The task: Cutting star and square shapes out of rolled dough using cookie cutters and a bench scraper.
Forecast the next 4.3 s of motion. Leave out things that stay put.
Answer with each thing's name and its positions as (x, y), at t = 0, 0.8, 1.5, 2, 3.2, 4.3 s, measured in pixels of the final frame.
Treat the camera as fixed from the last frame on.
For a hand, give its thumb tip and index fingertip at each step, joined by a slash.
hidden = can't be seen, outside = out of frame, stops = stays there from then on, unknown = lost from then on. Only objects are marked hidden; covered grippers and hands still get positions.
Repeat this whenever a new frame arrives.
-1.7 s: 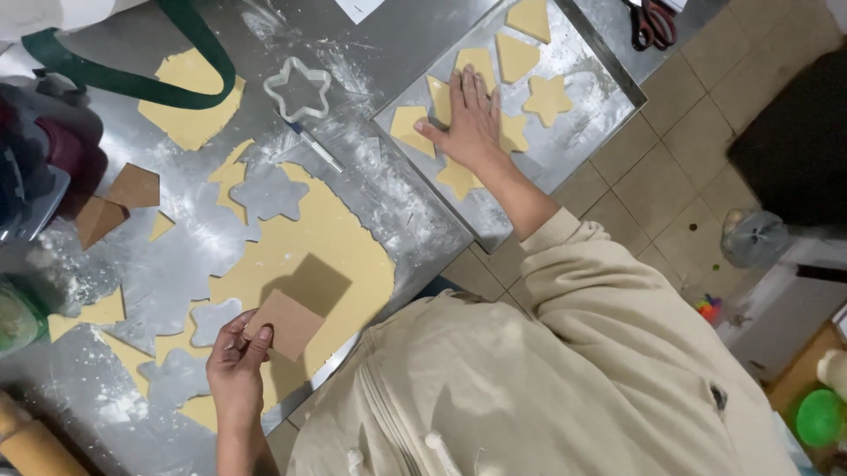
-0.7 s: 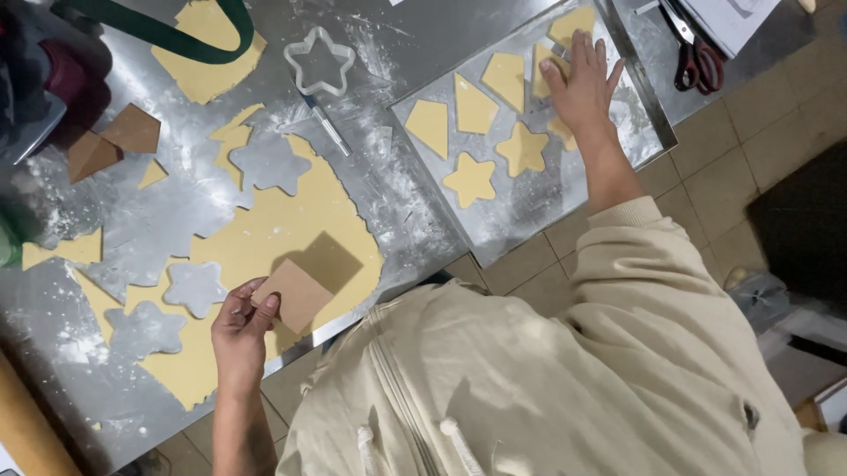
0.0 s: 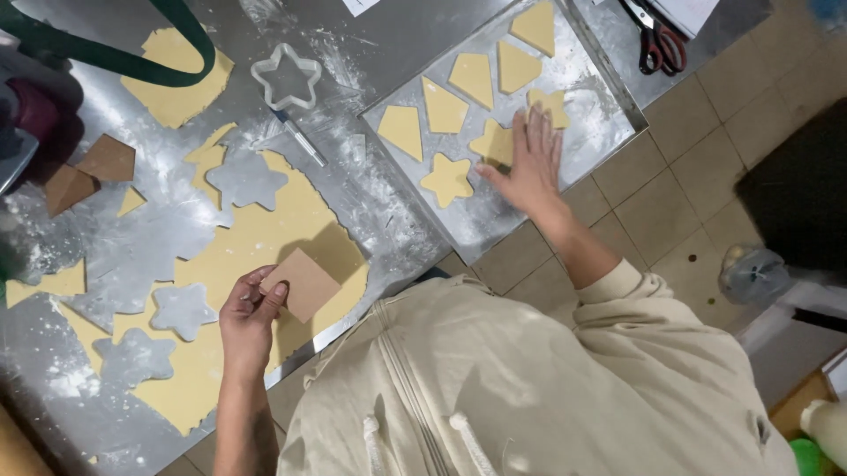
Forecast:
square brown cardboard template: (300, 284) (296, 291) (303, 309) (284, 274) (283, 253) (281, 258)
left hand: (281, 288)/(273, 271) (274, 294)/(267, 277) (282, 316)/(277, 299) (244, 340)/(226, 328) (316, 322)/(296, 295) (301, 297)/(289, 273)
right hand: (477, 167)/(522, 111) (487, 139)/(535, 91) (356, 243)/(344, 222) (294, 268)/(279, 247) (288, 245)/(271, 227) (293, 245)/(273, 228)

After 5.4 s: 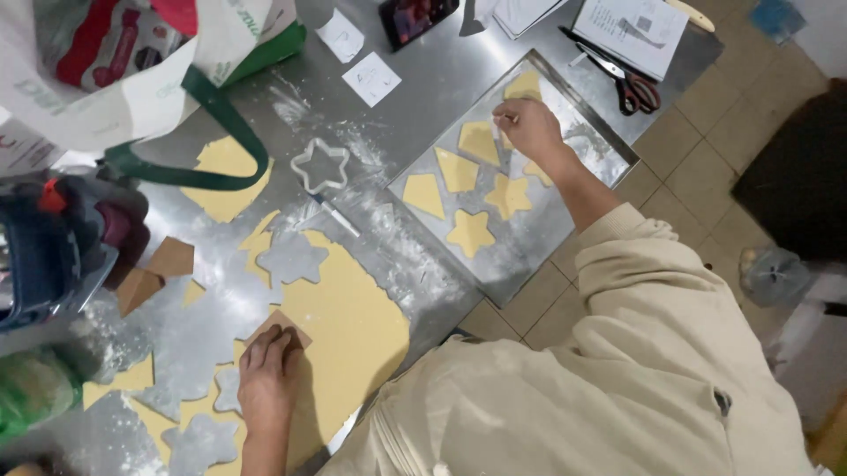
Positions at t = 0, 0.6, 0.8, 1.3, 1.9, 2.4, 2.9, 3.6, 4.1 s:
square brown cardboard template: (279, 337) (290, 354) (294, 359) (305, 351) (312, 335) (330, 341) stops
metal bench scraper: hidden outside outside outside (486, 201) (327, 331) (307, 332) stops
left hand: (295, 351)/(287, 334) (305, 359)/(304, 346) (306, 356)/(303, 343) (323, 368)/(316, 351) (324, 346)/(320, 333) (341, 353)/(339, 339) (339, 353)/(342, 334) stops
right hand: (496, 120)/(496, 113) (670, 32)/(673, 13) (683, 7)/outside outside (508, 181)/(497, 153) (354, 313)/(357, 281) (342, 311)/(344, 278) (338, 306)/(338, 272) (337, 304)/(336, 270)

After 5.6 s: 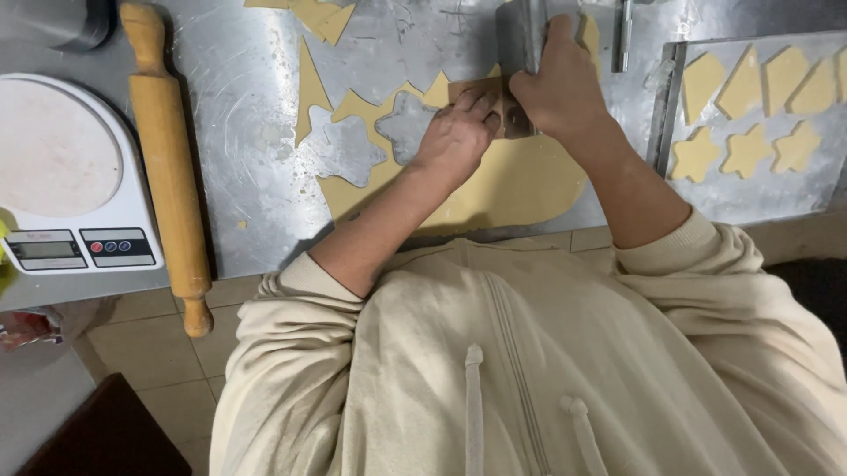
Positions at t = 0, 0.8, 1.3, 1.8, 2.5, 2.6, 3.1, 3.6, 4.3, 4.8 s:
metal bench scraper: (521, 59) (486, 46) (451, 72) (449, 71) (442, 73) (442, 72) (439, 71) (440, 71) (441, 52) outside
thin curved dough scrap: hidden hidden hidden hidden hidden hidden hidden hidden (395, 69) outside
right hand: (525, 75)/(551, 40) (516, 59)/(516, 23) (487, 75)/(483, 50) (486, 68)/(490, 57) (482, 73)/(481, 57) (482, 73)/(481, 58) (474, 78)/(471, 56) (474, 81)/(468, 55) (471, 59)/(478, 32) outside

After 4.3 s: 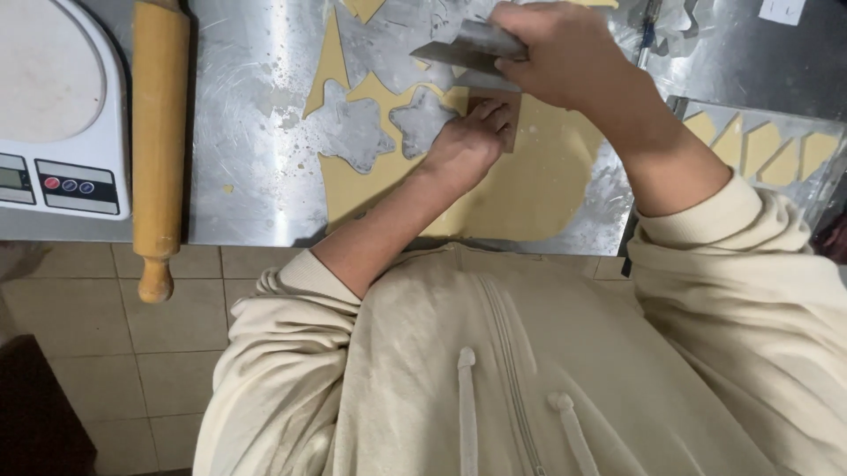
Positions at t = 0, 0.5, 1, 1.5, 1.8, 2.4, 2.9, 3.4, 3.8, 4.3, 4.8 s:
square brown cardboard template: (494, 120) (490, 118) (490, 78) (489, 81) (508, 90) hidden hidden hidden hidden hidden hidden
metal bench scraper: (472, 56) (551, 10) (620, 74) (607, 68) (545, 57) (503, 33) (503, 33) (502, 38) (506, 34) (505, 28) (500, 28)
thin curved dough scrap: (426, 63) outside stops
left hand: (487, 142)/(502, 122) (486, 141)/(500, 127) (484, 80)/(496, 80) (502, 121)/(506, 103) (546, 146)/(533, 100) (575, 139)/(535, 86) (579, 139)/(539, 83) (584, 141)/(539, 81) (586, 139)/(543, 78) stops
right hand: (500, 68)/(511, 42) outside/(599, 3) (629, 85)/(649, 49) (620, 88)/(647, 54) (612, 53)/(593, 46) (547, 35)/(515, 43) (550, 31)/(516, 40) (553, 30)/(518, 41) (561, 28)/(522, 39) (561, 22)/(522, 33) (554, 21)/(518, 33)

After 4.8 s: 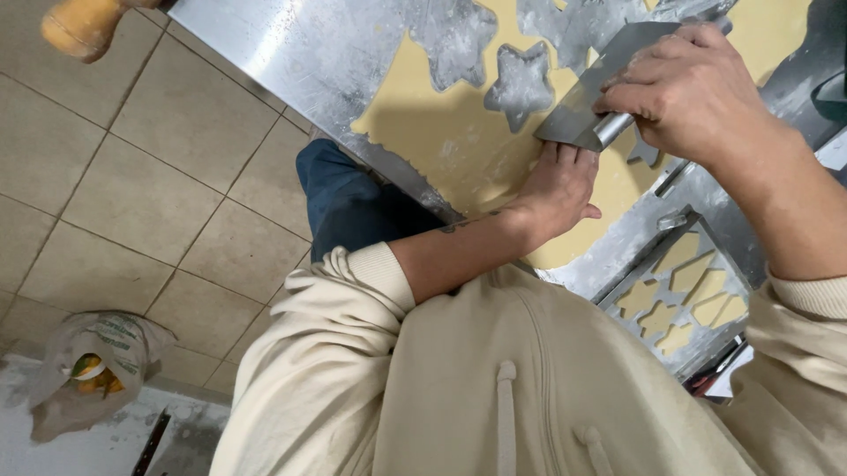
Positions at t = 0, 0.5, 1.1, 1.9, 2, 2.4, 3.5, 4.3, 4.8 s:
metal bench scraper: (594, 89) (592, 86) (584, 92) (772, 25) (773, 40) (676, 42) (611, 36) (608, 40) (604, 51)
left hand: (595, 216)/(583, 147) (593, 215)/(582, 143) (586, 215)/(580, 140) (547, 83)/(553, 67) (551, 65)/(559, 51) (559, 29)/(567, 30) (528, 20)/(537, 10) (534, 18)/(536, 7) (535, 28)/(536, 20)
right hand: (648, 112)/(611, 104) (642, 105)/(607, 100) (618, 105)/(602, 100) (773, 70)/(801, 38) (749, 80)/(792, 36) (636, 89)/(643, 64) (550, 48)/(540, 14) (549, 52)/(539, 20) (543, 61)/(536, 31)

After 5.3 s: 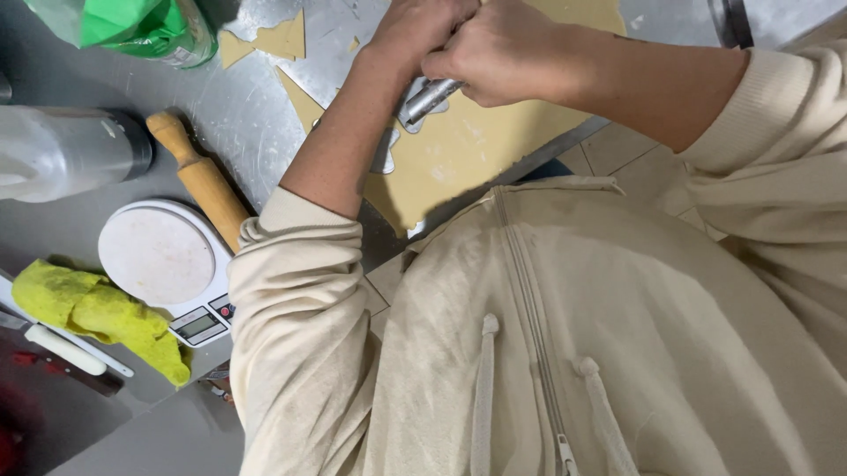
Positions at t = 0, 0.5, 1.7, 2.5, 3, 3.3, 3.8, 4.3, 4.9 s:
square brown cardboard template: hidden hidden (444, 23) (331, 74) outside outside outside outside outside
metal bench scraper: (429, 99) (426, 100) hidden outside stops
square piece of dough: hidden hidden hidden (404, 39) (404, 39) (404, 39) (404, 39) (424, 33) (361, 17)
small angular dough scrap: hidden hidden hidden (358, 34) (354, 34) (352, 33) (325, 40) stops
left hand: (468, 22)/(459, 26) (452, 41)/(455, 29) (449, 42)/outside (323, 59)/(309, 45) (365, 32)/(355, 9) (355, 43)/(348, 22) (394, 48)/(367, 20) (437, 33)/(417, 21) (303, 41)/outside

